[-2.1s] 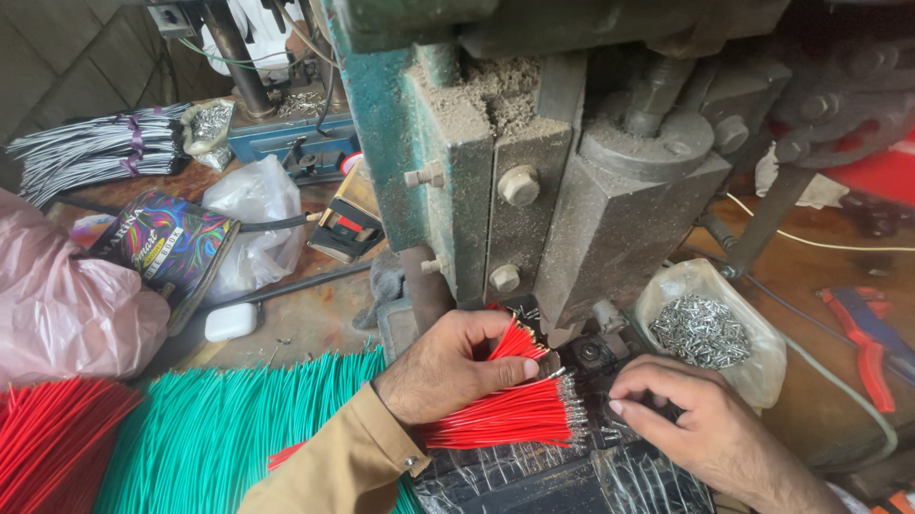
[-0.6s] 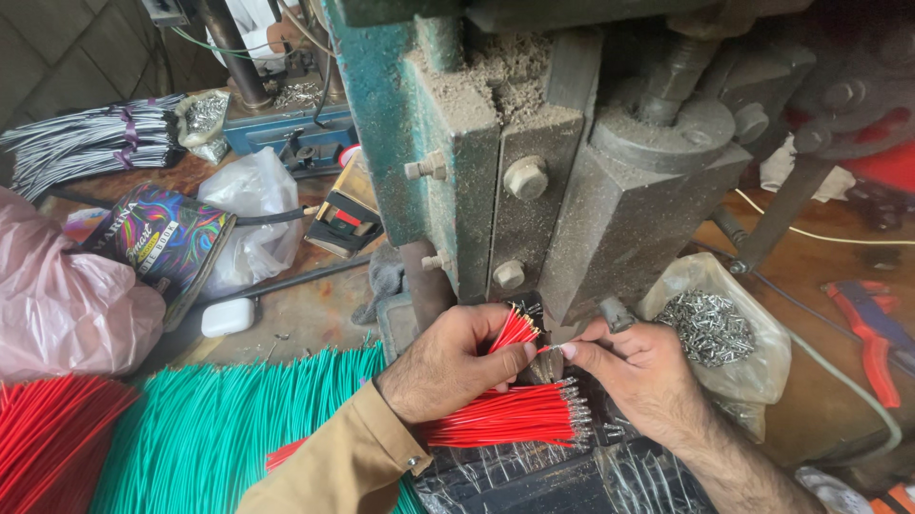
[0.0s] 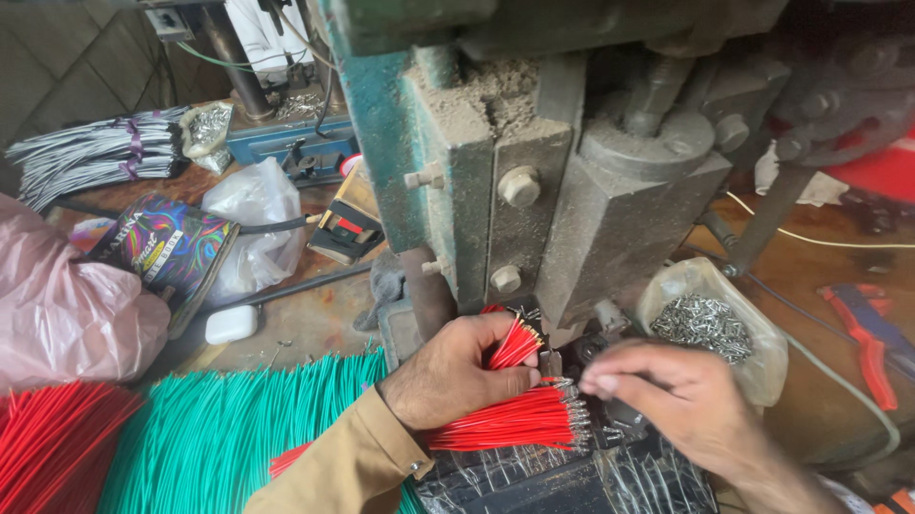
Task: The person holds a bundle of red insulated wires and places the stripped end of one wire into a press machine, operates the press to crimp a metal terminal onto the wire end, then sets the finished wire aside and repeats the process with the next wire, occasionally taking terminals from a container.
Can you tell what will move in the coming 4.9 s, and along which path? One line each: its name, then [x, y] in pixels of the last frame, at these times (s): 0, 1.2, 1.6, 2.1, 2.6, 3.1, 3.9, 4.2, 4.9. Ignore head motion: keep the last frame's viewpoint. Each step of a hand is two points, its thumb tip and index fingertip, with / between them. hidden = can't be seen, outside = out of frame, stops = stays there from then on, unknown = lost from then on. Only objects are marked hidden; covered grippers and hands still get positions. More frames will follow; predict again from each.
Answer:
right hand: [606, 387]/[591, 376] [614, 395]/[613, 380] [622, 385]/[619, 363] [610, 373]/[602, 357] [579, 363]/[567, 351] [582, 355]/[576, 351] [576, 365]/[565, 359] [635, 418]/[619, 402] [616, 380]/[607, 363]

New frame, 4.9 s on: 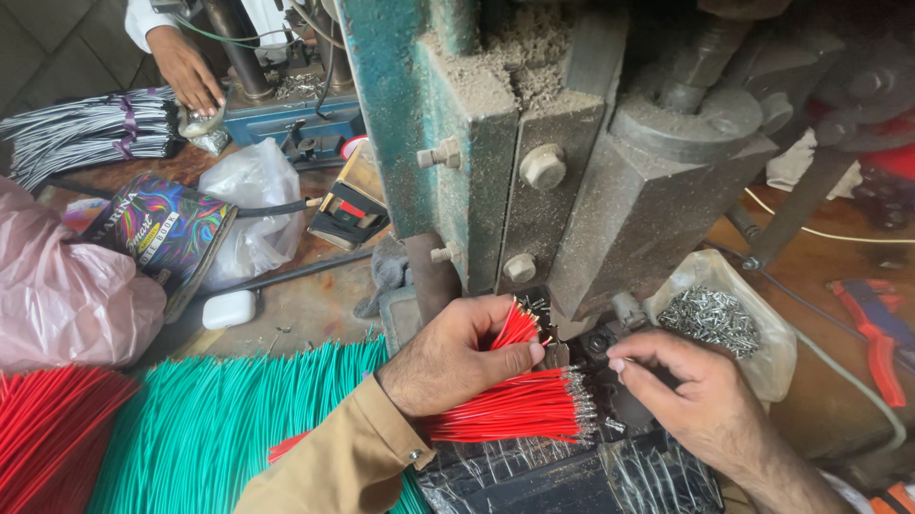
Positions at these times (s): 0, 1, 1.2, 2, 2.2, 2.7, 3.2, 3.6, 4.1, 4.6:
right hand: [623, 372]/[614, 355] [581, 349]/[579, 350] [582, 349]/[577, 349] [655, 416]/[656, 398] [657, 419]/[653, 403] [645, 414]/[656, 410] [647, 401]/[641, 392] [588, 346]/[579, 345] [581, 348]/[576, 349] [621, 418]/[618, 404]

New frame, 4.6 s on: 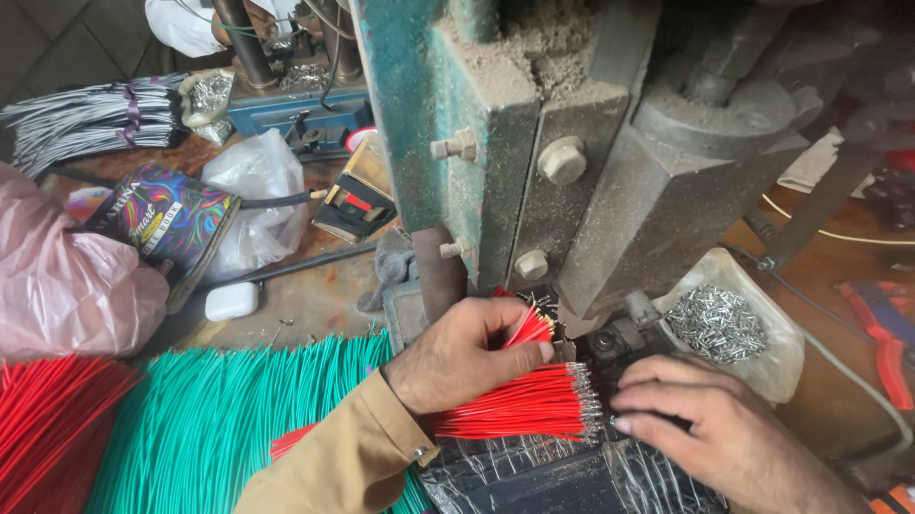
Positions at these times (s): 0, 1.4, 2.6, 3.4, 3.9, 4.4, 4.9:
handful of small metal terminals: hidden hidden hidden hidden [711, 335] [690, 367] [637, 418]
right hand: [626, 417]/[623, 403] [586, 348]/[576, 348] [590, 344]/[580, 344] [611, 364]/[597, 352] [702, 337]/[700, 321] [700, 360]/[683, 347] [657, 419]/[640, 408]

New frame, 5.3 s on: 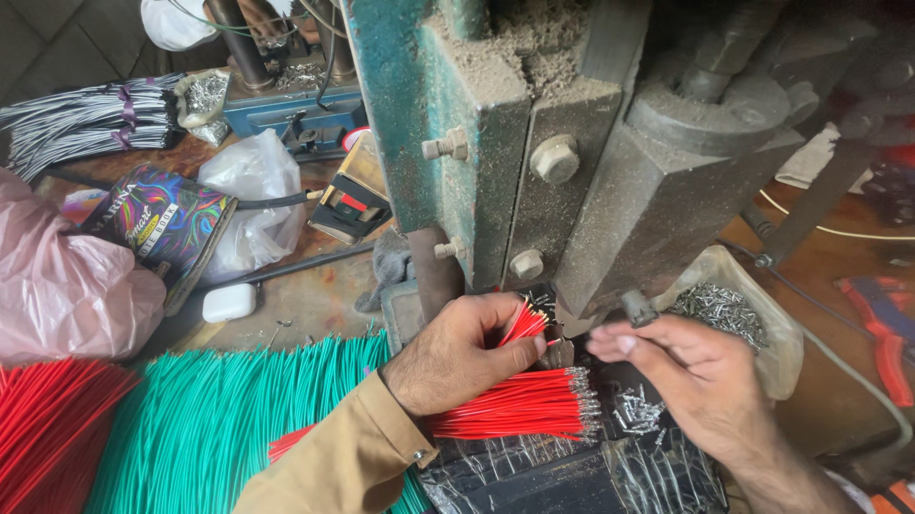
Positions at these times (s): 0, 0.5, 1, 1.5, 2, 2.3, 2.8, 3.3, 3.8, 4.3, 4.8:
right hand: [628, 352]/[610, 339] [584, 347]/[577, 347] [588, 350]/[581, 351] [636, 388]/[622, 370] [633, 404]/[632, 385] [632, 399]/[627, 382] [636, 388]/[632, 377] [612, 345]/[599, 333] [584, 345]/[577, 347] [599, 366]/[586, 356] [665, 426]/[653, 407]

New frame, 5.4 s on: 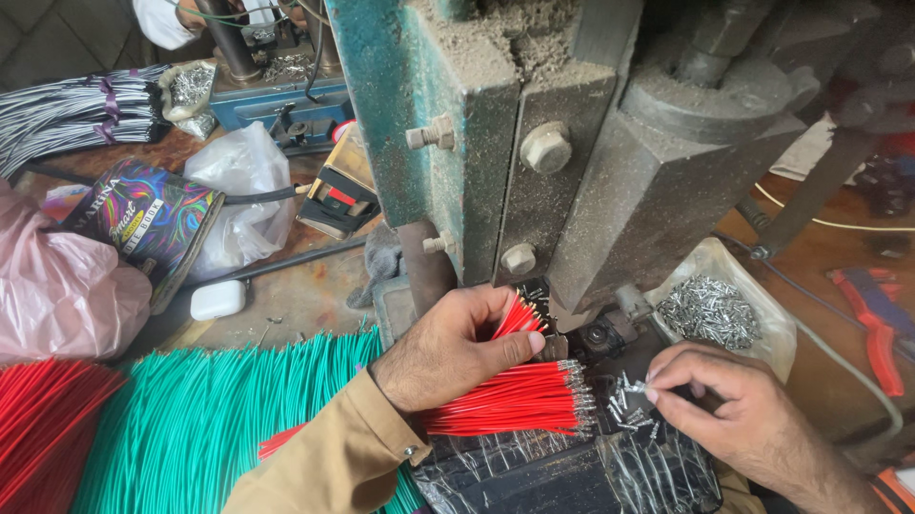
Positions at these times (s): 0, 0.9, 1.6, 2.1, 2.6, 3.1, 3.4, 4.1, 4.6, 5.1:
right hand: [651, 399]/[651, 388] [647, 386]/[637, 372] [601, 341]/[589, 336] [579, 342]/[573, 340] [590, 354]/[578, 347] [631, 389]/[626, 371] [643, 384]/[635, 371] [612, 347]/[602, 333] [584, 339]/[580, 342] [581, 338]/[580, 337]

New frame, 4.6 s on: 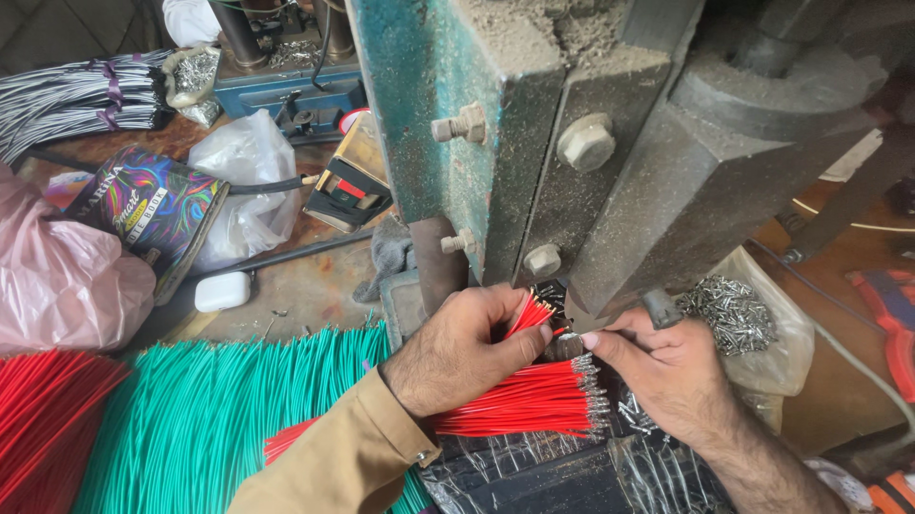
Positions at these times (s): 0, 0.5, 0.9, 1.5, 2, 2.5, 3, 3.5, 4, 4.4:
bundle of red wires with stripped ends: [530, 316] [531, 319] [536, 331] [531, 318] [532, 320] [534, 328] [538, 320] [538, 322] [535, 320] [537, 334]
left hand: [545, 338]/[536, 341] [548, 343]/[544, 346] [553, 361]/[542, 358] [551, 343]/[542, 350] [548, 346]/[539, 351] [555, 362]/[541, 357] [553, 345]/[535, 357] [555, 346]/[539, 353] [548, 343]/[535, 353] [554, 361]/[540, 358]
right hand: [597, 340]/[593, 343] [595, 340]/[593, 338] [646, 379]/[635, 360] [627, 346]/[612, 337] [595, 341]/[593, 341] [642, 388]/[631, 366] [655, 383]/[655, 367] [596, 343]/[590, 339] [594, 340]/[591, 344] [631, 368]/[615, 353]

